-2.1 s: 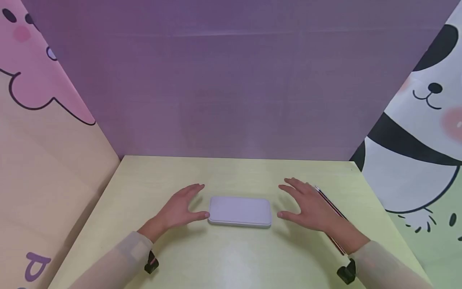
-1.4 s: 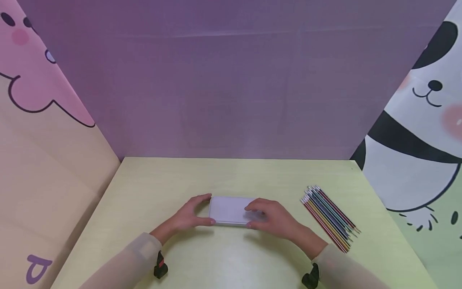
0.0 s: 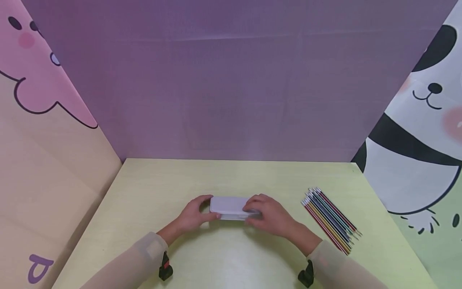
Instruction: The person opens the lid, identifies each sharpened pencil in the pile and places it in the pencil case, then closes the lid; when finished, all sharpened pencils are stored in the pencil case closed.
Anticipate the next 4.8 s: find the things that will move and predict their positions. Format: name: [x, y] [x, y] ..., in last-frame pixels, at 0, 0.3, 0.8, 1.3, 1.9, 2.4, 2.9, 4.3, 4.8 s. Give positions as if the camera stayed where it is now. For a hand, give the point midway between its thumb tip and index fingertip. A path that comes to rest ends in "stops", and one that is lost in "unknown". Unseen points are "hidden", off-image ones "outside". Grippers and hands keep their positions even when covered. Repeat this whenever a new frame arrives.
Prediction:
right hand: [253, 214] [253, 211] [254, 210] [259, 209] [277, 204] [277, 198] [277, 184] [274, 181] [298, 183]

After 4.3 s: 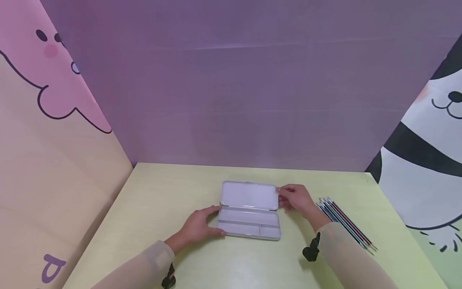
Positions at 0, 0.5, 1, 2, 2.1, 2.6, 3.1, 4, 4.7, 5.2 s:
black striped pencil: [352, 222] [352, 222] [352, 222] [352, 222] [353, 222] [352, 220] [345, 208] [262, 202] [251, 219] [248, 222]
right hand: [284, 189] [309, 192] [351, 211] [358, 217] [358, 217] [358, 218] [349, 206] [272, 202] [264, 218] [263, 219]

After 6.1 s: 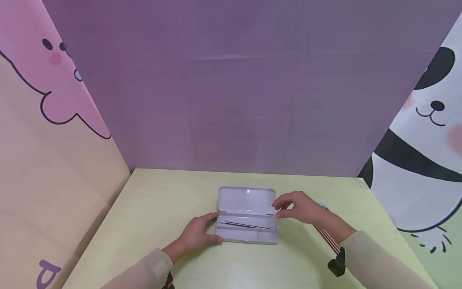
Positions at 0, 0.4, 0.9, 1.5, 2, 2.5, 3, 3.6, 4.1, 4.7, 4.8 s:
red striped pencil: [343, 227] [343, 227] [343, 227] [343, 227] [343, 226] [343, 225] [343, 220] [305, 199] [260, 200] [249, 215] [249, 216]
right hand: [282, 209] [314, 204] [342, 211] [345, 219] [345, 218] [343, 218] [342, 212] [308, 196] [267, 198] [256, 212] [256, 214]

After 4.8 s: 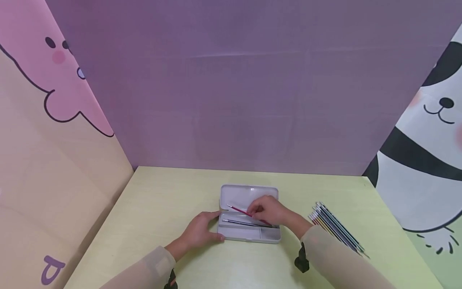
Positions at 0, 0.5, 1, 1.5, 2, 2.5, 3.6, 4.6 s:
black striped pencil: [343, 229] [343, 229] [343, 229] [343, 229] [343, 229] [343, 229] [343, 224] [274, 205]
right hand: [259, 213] [258, 218] [258, 220] [261, 214] [307, 200] [341, 211] [346, 219] [283, 204]

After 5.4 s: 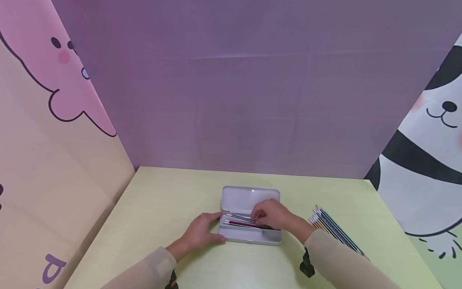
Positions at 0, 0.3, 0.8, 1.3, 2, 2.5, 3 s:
right hand: [263, 218] [263, 220] [262, 219] [288, 202] [346, 218] [345, 223] [344, 222]

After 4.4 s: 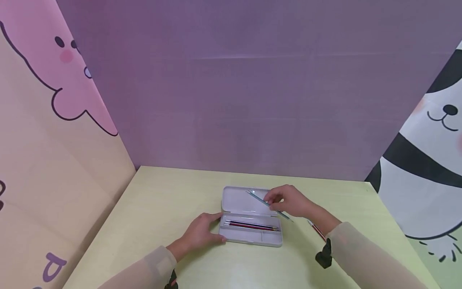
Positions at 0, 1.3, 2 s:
teal striped pencil: [270, 206] [249, 221] [250, 222]
right hand: [275, 203] [259, 218] [259, 216]

